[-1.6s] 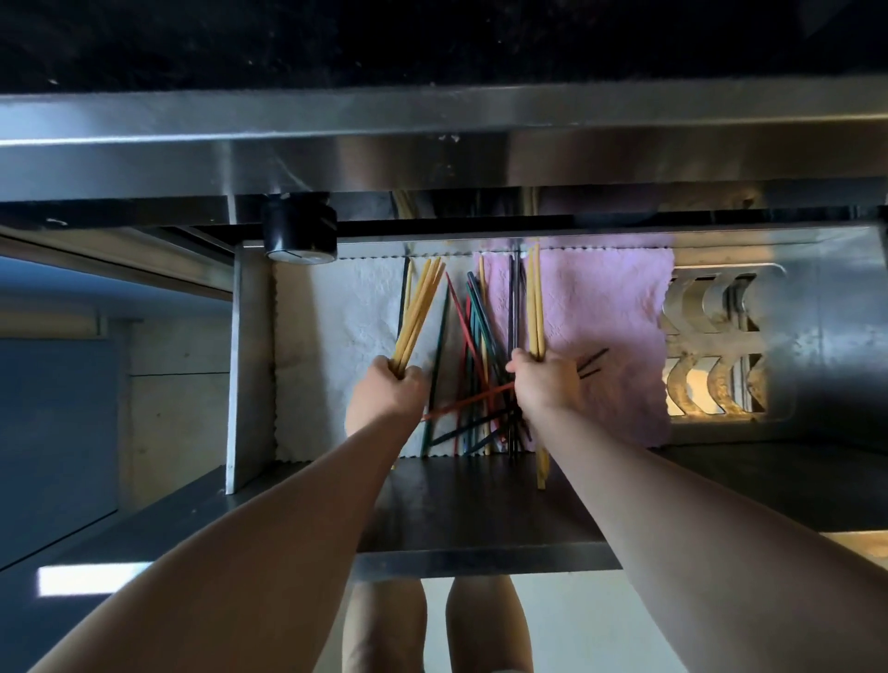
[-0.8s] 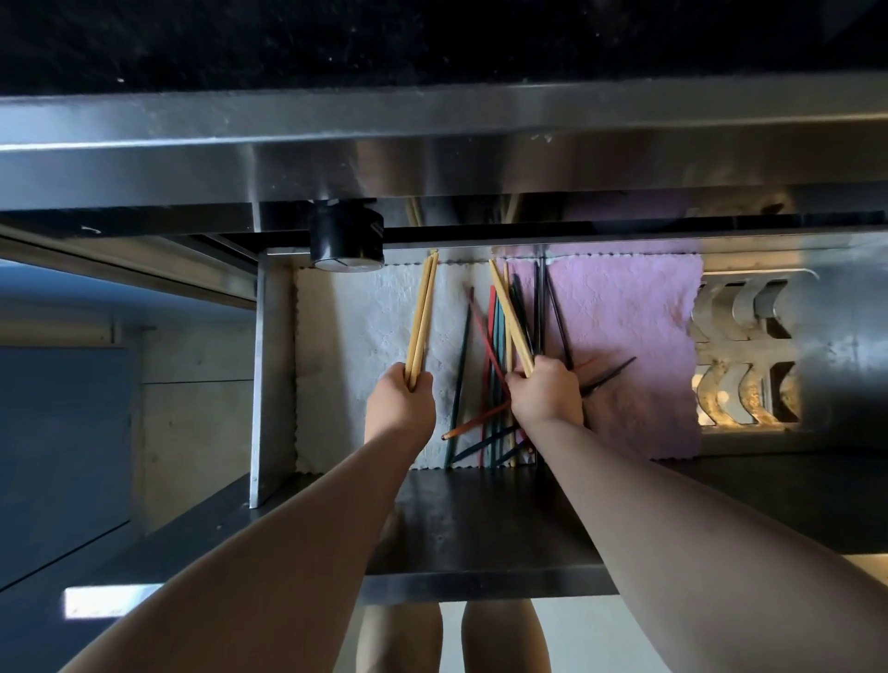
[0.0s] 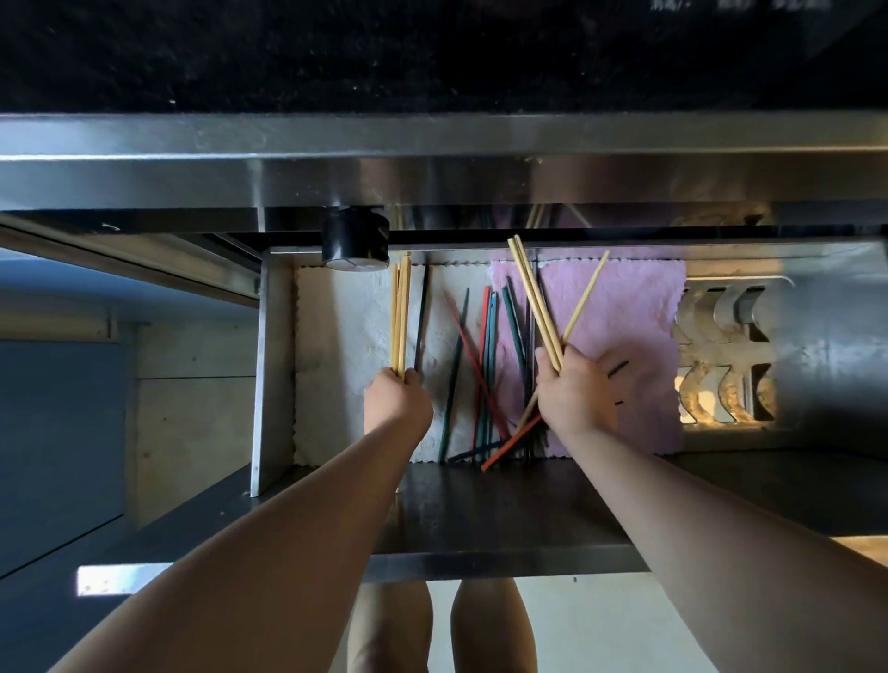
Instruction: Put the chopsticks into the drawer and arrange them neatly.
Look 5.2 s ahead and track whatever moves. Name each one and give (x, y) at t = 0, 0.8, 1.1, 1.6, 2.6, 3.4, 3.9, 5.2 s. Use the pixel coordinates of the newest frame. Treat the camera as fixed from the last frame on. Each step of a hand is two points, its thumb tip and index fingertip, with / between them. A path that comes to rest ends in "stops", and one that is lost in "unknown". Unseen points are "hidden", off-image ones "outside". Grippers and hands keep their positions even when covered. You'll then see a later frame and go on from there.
bunch of bamboo chopsticks: (398, 361) (482, 362) (496, 356) (509, 358) (326, 374) (326, 361) stops
bunch of bamboo chopsticks: (554, 352) (610, 356) (624, 352) (610, 352) (430, 372) (375, 360) (366, 362) (366, 362)
left hand: (402, 371)/(408, 389) (485, 373)/(479, 388) (500, 365)/(495, 379) (512, 364)/(512, 381) (338, 374)/(340, 381) (322, 396)/(299, 360) (347, 418)/(329, 351) (360, 424)/(344, 363)
right hand: (542, 345)/(545, 357) (593, 351)/(606, 378) (609, 348)/(617, 372) (589, 349)/(602, 378) (404, 366)/(409, 376) (368, 357)/(380, 343) (393, 370)/(393, 351) (401, 378)/(399, 357)

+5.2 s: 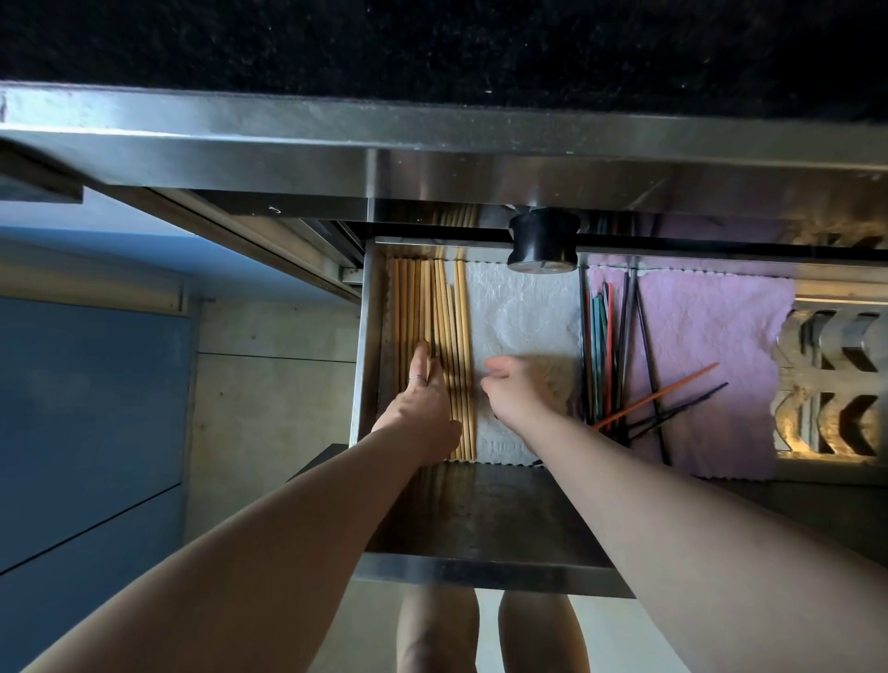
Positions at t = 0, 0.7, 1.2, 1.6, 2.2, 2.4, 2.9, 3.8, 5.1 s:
left hand: (448, 421)/(431, 358) (434, 412)/(428, 338) (431, 425)/(469, 360) (421, 432)/(448, 366) (418, 424)/(439, 354) (419, 426)/(438, 356) (414, 430)/(441, 358) (417, 430)/(432, 361) (615, 432)/(594, 413)
right hand: (491, 378)/(485, 356) (491, 383)/(485, 360) (490, 380)/(480, 368) (483, 381)/(470, 370) (468, 387)/(449, 379) (461, 389)/(447, 376) (460, 394)/(445, 375) (464, 396)/(442, 390) (697, 422)/(674, 419)

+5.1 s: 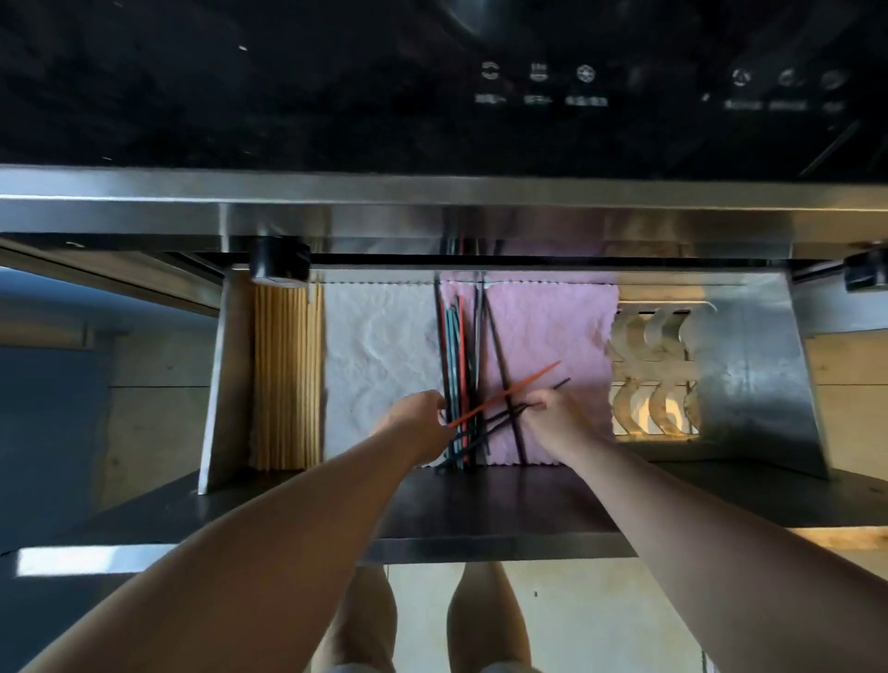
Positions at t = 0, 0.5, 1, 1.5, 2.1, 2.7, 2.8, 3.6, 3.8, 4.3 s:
orange chopstick: (501, 395) (508, 394) (437, 368) (426, 363) stops
pair of black chopsticks: hidden hidden hidden (444, 367) (416, 373) (410, 379) (405, 378) (468, 360) stops
pair of black chopsticks: hidden hidden hidden hidden hidden hidden hidden (539, 355) (547, 362) (564, 356)
left hand: (453, 427)/(443, 412) (461, 422)/(465, 411) (432, 385)/(420, 398) (445, 396)/(443, 401) (411, 396)/(418, 399) (407, 382)/(416, 393) (404, 382)/(413, 391) (478, 372)/(471, 369) (480, 377)/(465, 375) (467, 373)/(459, 373)
right hand: (526, 413)/(510, 412) (559, 413)/(538, 412) (514, 398)/(504, 402) (491, 400)/(477, 393) (484, 371)/(483, 365) (480, 355)/(482, 359) (472, 353)/(481, 360) (539, 346)/(533, 364) (546, 353)/(539, 370) (568, 349)/(552, 354)

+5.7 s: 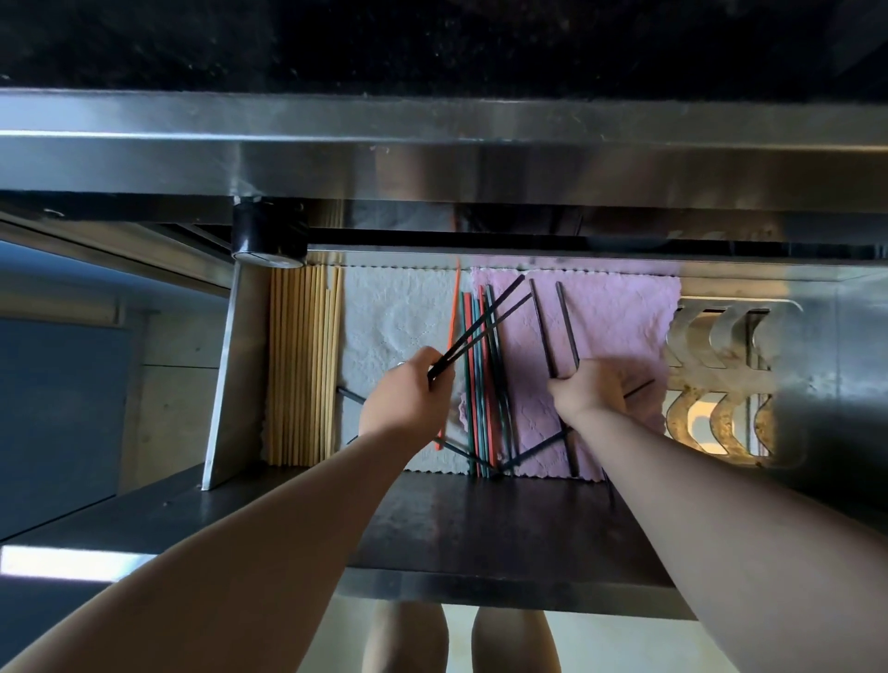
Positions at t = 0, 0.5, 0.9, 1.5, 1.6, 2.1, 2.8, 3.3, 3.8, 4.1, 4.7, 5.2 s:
pair of black chopsticks: (437, 369) (403, 393) (408, 395) (402, 400) (393, 395) (414, 380) (375, 384) (342, 371) (345, 370) (346, 365) stops
pair of black chopsticks: (574, 375) (568, 375) (583, 365) (579, 365) (581, 359) (584, 376) (544, 372) (434, 380) (401, 373) (384, 370) (369, 363) (379, 361)
dark blue chopstick: (441, 441) (441, 441) (418, 432) (411, 422) (413, 411) (438, 383) (506, 364) stops
left hand: (445, 362)/(443, 372) (397, 406)/(413, 400) (398, 404)/(410, 405) (402, 415)/(404, 414) (402, 404)/(405, 406) (428, 378)/(435, 389) (378, 384)/(389, 390) (334, 395)/(356, 375) (337, 400)/(341, 383) (314, 411)/(324, 386) (321, 408)/(345, 349) (300, 422)/(354, 367)
right hand: (552, 383)/(561, 388) (559, 372)/(563, 385) (583, 362)/(569, 370) (564, 363)/(559, 381) (570, 358)/(555, 372) (576, 365)/(552, 373) (528, 348)/(523, 376) (424, 366)/(405, 383) (383, 367)/(388, 370) (388, 377)/(398, 363) (373, 372)/(377, 359) (386, 348)/(388, 359)

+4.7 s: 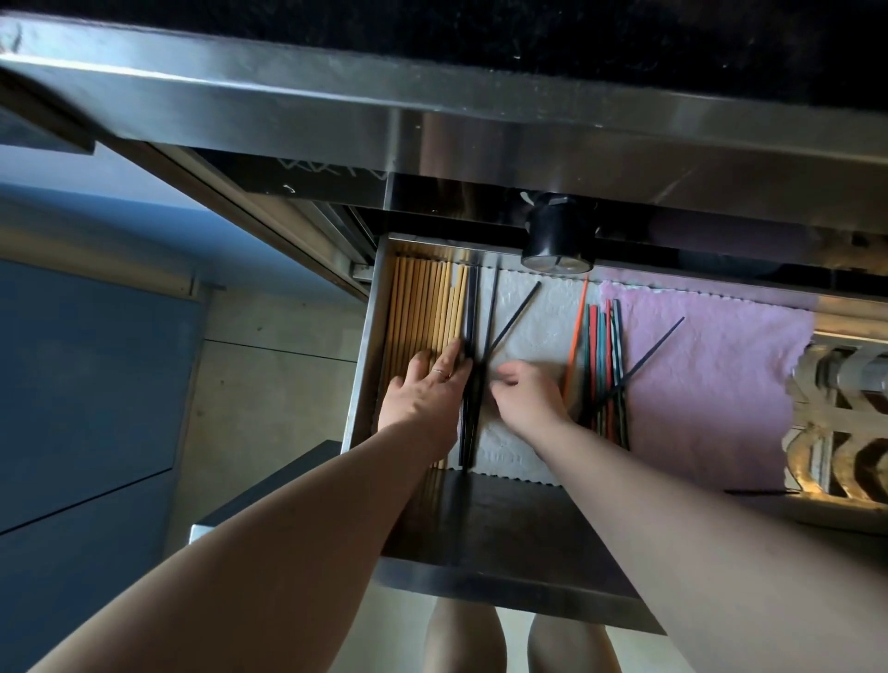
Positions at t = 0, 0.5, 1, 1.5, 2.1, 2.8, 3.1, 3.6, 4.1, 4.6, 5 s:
dark blue chopstick: (623, 380) (623, 380) (623, 380) (623, 380) (623, 380) (623, 380) (644, 400) (637, 390) (666, 388) (653, 392) (645, 390)
left hand: (441, 407)/(468, 350) (424, 420)/(478, 369) (426, 424)/(470, 361) (423, 423)/(461, 354) (439, 426)/(471, 358) (608, 420)/(598, 416) (582, 412)/(570, 405) (581, 413)/(578, 419) (604, 406)/(603, 409) (596, 403)/(587, 402) (592, 409)/(591, 402)
right hand: (499, 376)/(497, 363) (511, 353)/(513, 365) (501, 348)/(510, 357) (497, 353)/(498, 345) (519, 371)/(503, 373) (678, 417)/(671, 402) (656, 393)/(665, 403) (638, 390)/(643, 405) (665, 381)/(656, 381) (639, 391)/(636, 404) (622, 391)/(625, 399)

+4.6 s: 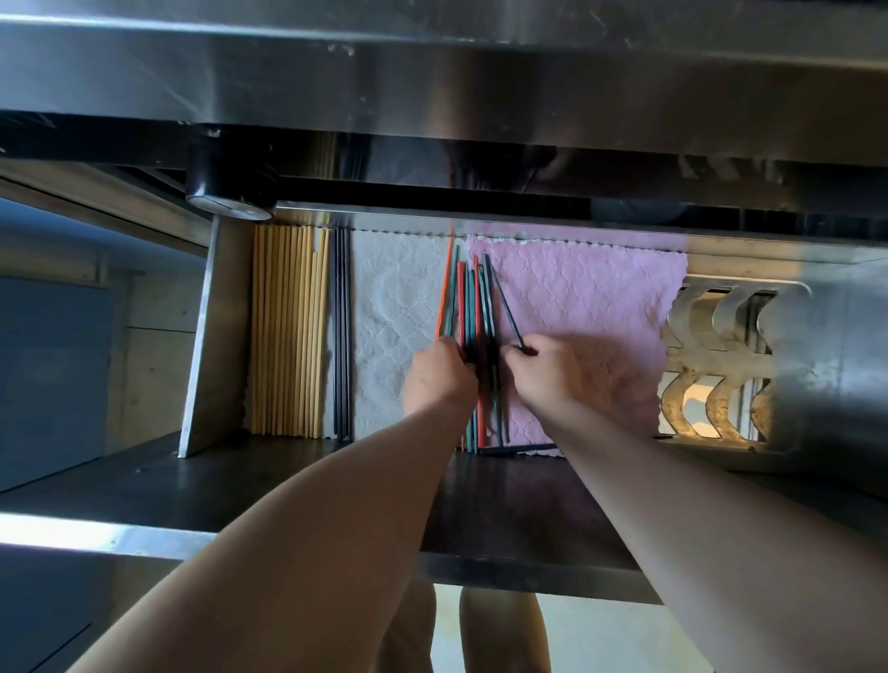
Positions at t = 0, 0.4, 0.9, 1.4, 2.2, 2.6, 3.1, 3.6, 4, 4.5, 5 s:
dark blue chopstick: (524, 347) (519, 346) (535, 343) (533, 346) (525, 344) (548, 338) (548, 334) (441, 333) (409, 331) (399, 326) (396, 331)
bunch of green chopsticks: (451, 340) (449, 340) (446, 330) (452, 337) (426, 341) (436, 341) (411, 338) (355, 341) (347, 340) stops
bunch of dark green chopsticks: (495, 347) (491, 347) (516, 347) (539, 345) (506, 344) (534, 336) (534, 336) (424, 337) (387, 338) (372, 340) (367, 341)
left hand: (464, 363)/(459, 361) (460, 368)/(462, 361) (464, 350)/(461, 349) (462, 359)/(463, 365) (441, 351)/(444, 352) (444, 360)/(445, 364) (416, 344)/(424, 355) (362, 363)/(376, 340) (356, 363)/(354, 336) (339, 364)/(346, 306) (345, 378)/(371, 345)
right hand: (507, 347)/(506, 360) (492, 348)/(496, 356) (520, 346)/(528, 360) (525, 348)/(529, 364) (506, 347)/(513, 358) (532, 337)/(531, 346) (520, 327)/(517, 350) (409, 333)/(397, 342) (390, 343)/(390, 353) (386, 333)/(393, 310) (390, 323)/(392, 309)

